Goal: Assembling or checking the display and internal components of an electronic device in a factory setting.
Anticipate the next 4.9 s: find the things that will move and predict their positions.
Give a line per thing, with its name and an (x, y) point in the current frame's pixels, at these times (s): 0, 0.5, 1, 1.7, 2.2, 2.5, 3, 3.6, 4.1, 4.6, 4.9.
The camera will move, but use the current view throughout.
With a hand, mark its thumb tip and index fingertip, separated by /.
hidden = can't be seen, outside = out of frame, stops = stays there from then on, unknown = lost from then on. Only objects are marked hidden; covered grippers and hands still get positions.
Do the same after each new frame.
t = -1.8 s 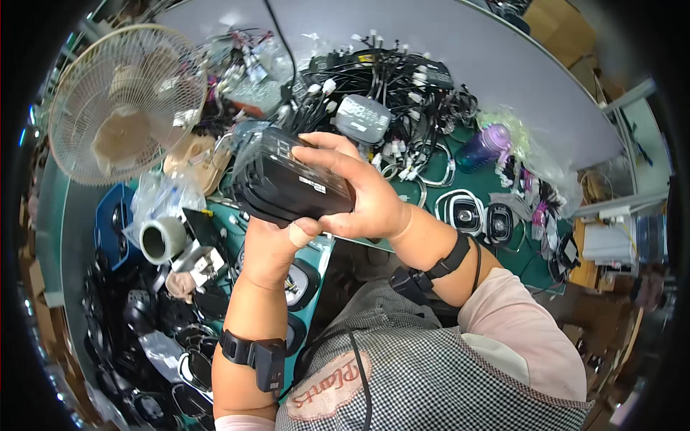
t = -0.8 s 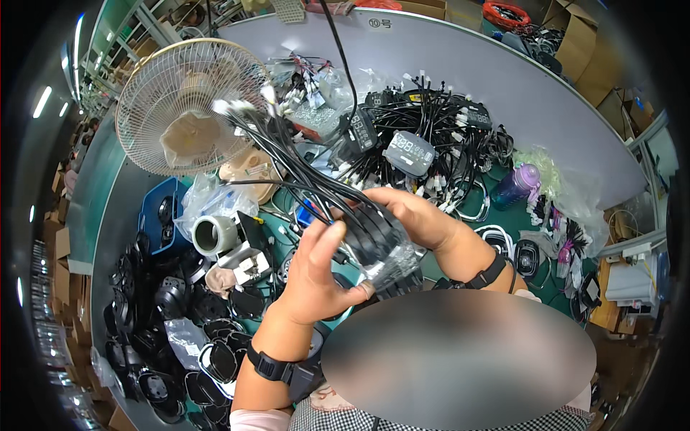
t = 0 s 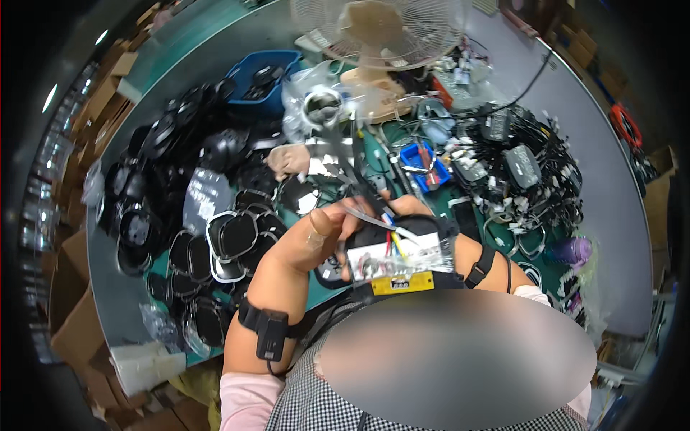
bundle of black display modules with cables: (399, 253) (265, 242) (243, 277) (180, 243) (144, 259) (152, 337) (142, 351) (161, 337) (200, 316) (296, 204) (308, 200)
strip of clear plastic wrap: (399, 256) (266, 245) (248, 284) (221, 271) (211, 242) (205, 260) (231, 287) (362, 206) (461, 201) (496, 200) hidden
left hand: (311, 209)/(369, 223) (202, 222)/(219, 221) (189, 237)/(210, 236) (132, 271)/(140, 266) (116, 296)/(117, 284) (109, 338)/(111, 330) (98, 345)/(103, 342) (106, 322)/(112, 317) (145, 281)/(157, 280) (278, 160)/(285, 165) (284, 159)/(283, 164)
right hand: (383, 211)/(346, 228) (298, 214)/(293, 192) (258, 286)/(251, 277) (292, 252)/(300, 260) (453, 79)/(428, 72) (538, 85)/(527, 76) (579, 103)/(573, 94) (387, 199)/(381, 205) (519, 149)/(518, 153) (571, 154)/(575, 155) (561, 150)/(560, 150)

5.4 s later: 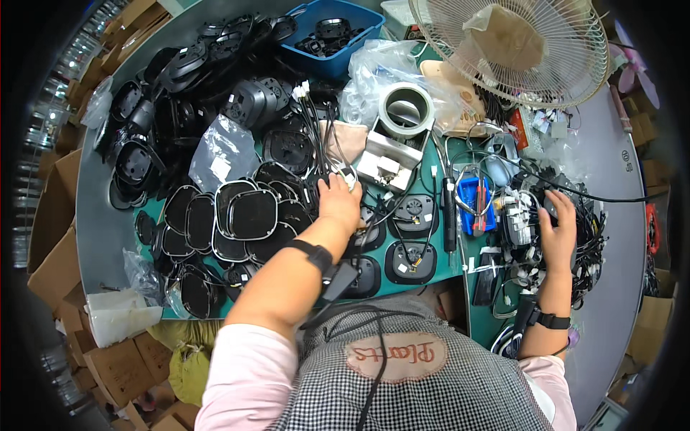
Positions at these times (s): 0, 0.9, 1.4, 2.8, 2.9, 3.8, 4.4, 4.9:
bundle of black display modules with cables: (339, 194) hidden hidden hidden hidden hidden hidden (304, 219)
black digital display module with cable: hidden (248, 318) (177, 278) hidden hidden hidden (261, 349) hidden
black plastic back housing: (257, 102) (257, 102) (257, 102) (260, 241) (272, 225) (268, 267) (262, 272) (247, 279)
left hand: (361, 215)/(355, 182) (236, 321)/(242, 295) (137, 264)/(151, 281) (213, 261)/(211, 246) (233, 286)/(239, 283) (251, 286)/(256, 283) (254, 272)/(265, 275) (265, 276)/(257, 256)
right hand: (545, 213)/(552, 194) (273, 191)/(261, 221) (222, 190)/(226, 188) (290, 223)/(279, 210) (305, 201)/(293, 199) (302, 254)/(281, 226) (293, 263)/(277, 233) (277, 283)/(253, 244)

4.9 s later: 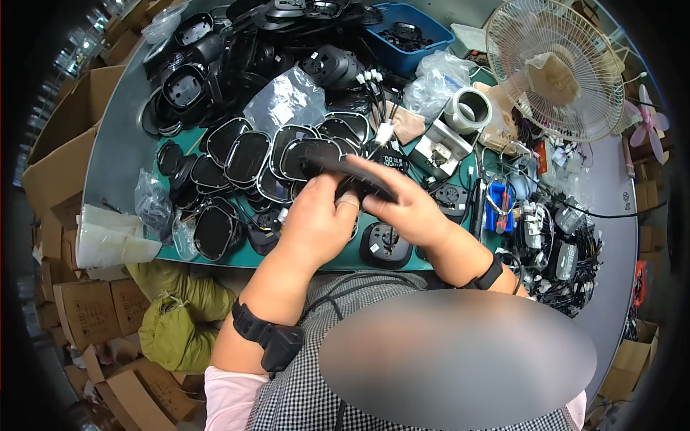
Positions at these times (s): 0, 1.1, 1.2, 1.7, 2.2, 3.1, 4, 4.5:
black digital display module with cable: hidden (359, 185) (361, 189) (359, 198) (358, 194) (362, 201) (367, 220) (353, 214)
black plastic back housing: (351, 179) (371, 155) (373, 157) (375, 172) (366, 179) (363, 184) (354, 207) (339, 199)
left hand: (349, 194)/(343, 175) (341, 183)/(337, 159) (342, 183)/(340, 160) (346, 198)/(348, 173) (344, 180)/(337, 162) (350, 198)/(355, 177) (358, 230)/(355, 210) (346, 215)/(341, 201)
right hand: (367, 199)/(353, 157) (412, 144)/(374, 155) (411, 146)/(375, 161) (377, 199)/(367, 166) (370, 201)/(366, 165) (385, 198)/(372, 171) (323, 177)/(327, 166) (346, 178)/(341, 173)

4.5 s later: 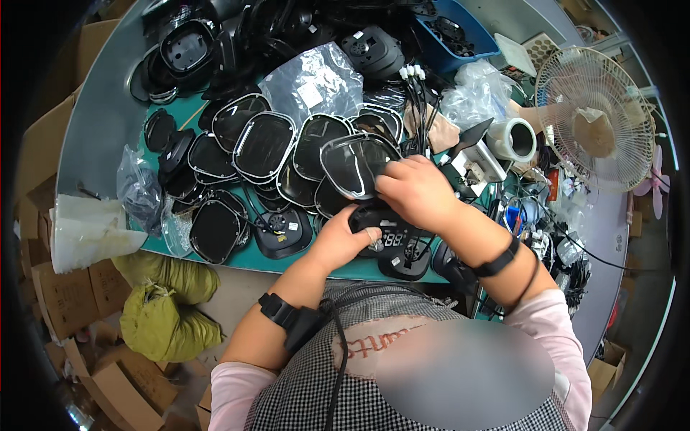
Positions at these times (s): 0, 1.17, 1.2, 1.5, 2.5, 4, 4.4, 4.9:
black digital display module with cable: (386, 232) (415, 227) (415, 227) (425, 238) hidden hidden hidden hidden
black plastic back housing: (385, 223) (411, 221) (410, 221) (420, 232) (438, 285) (495, 251) (509, 255) (530, 271)
tinted display cover with clear rim: (359, 165) (418, 222) (417, 222) (427, 234) (422, 290) (495, 269) (479, 247) (511, 259)
left hand: (380, 233)/(371, 212) (398, 202)/(399, 192) (407, 210)/(398, 192) (418, 236)/(408, 202) (410, 283)/(436, 262) (480, 258)/(504, 251) (489, 246)/(514, 242) (521, 269)/(542, 261)
right hand: (391, 196)/(387, 190) (459, 212)/(443, 212) (457, 212)/(441, 213) (469, 211)/(446, 196) (433, 312)/(452, 282) (502, 271)/(509, 254) (499, 291)/(525, 279) (469, 345)/(486, 343)

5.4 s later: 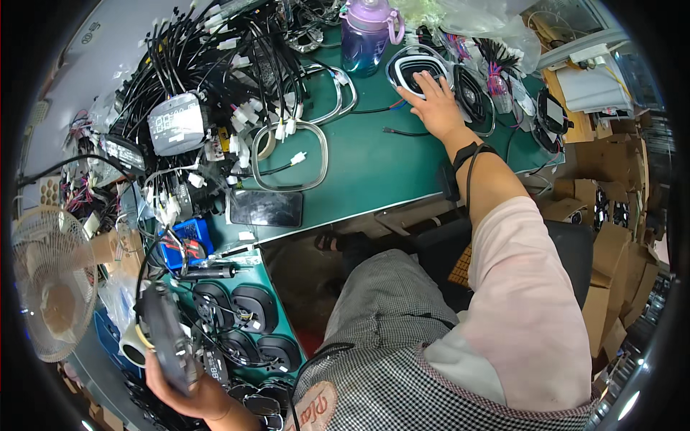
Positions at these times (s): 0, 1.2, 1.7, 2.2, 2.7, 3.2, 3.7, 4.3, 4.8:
black plastic back housing: (168, 337) (367, 154) (350, 171) (350, 171) hidden hidden hidden hidden hidden
black housing with white oval rings: (419, 75) (405, 78) (405, 78) (405, 78) hidden hidden hidden hidden hidden
black digital display module with cable: hidden hidden hidden hidden hidden (189, 396) outside hidden hidden
black plastic back housing: (180, 397) (180, 397) (180, 397) (180, 397) (180, 397) (180, 397) (180, 397) (179, 394) outside
left hand: (182, 353)/(146, 359) (363, 212)/(366, 177) (257, 350)/(243, 344) (281, 387)/(275, 384) (270, 399)/(263, 397) (257, 408)/(253, 402) outside outside outside
right hand: (415, 107)/(399, 87) (389, 207)/(381, 179) (241, 255)/(221, 244) (251, 356)/(241, 352) (233, 369)/(207, 376) (213, 402)/(172, 394) (280, 430)/outside (188, 397)/(171, 381) outside

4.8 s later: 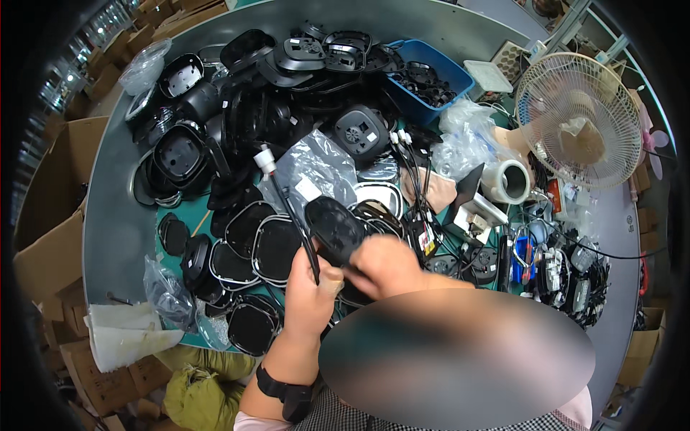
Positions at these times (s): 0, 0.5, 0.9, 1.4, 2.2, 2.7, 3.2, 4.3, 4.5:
black digital display module with cable: hidden (417, 346) hidden hidden hidden hidden (420, 360) (436, 332) (436, 330)
black plastic back housing: (336, 230) (418, 313) (449, 262) (448, 299) (441, 327) (483, 298) (471, 276) (437, 326) (438, 326)
left hand: (333, 263)/(327, 242) (399, 330)/(394, 317) (414, 345)/(405, 348) (431, 356)/(422, 358) (427, 343)/(418, 342) (415, 411)/(371, 364) (403, 351)/(401, 355) (417, 338)/(394, 320) (432, 348)/(398, 314)
right hand: (349, 277)/(354, 263) (423, 309)/(422, 293) (465, 268)/(461, 250) (467, 297)/(468, 288) (462, 327)/(457, 317) (513, 300)/(478, 274) (500, 277)/(473, 261) (454, 332)/(444, 296) (464, 319)/(448, 294)

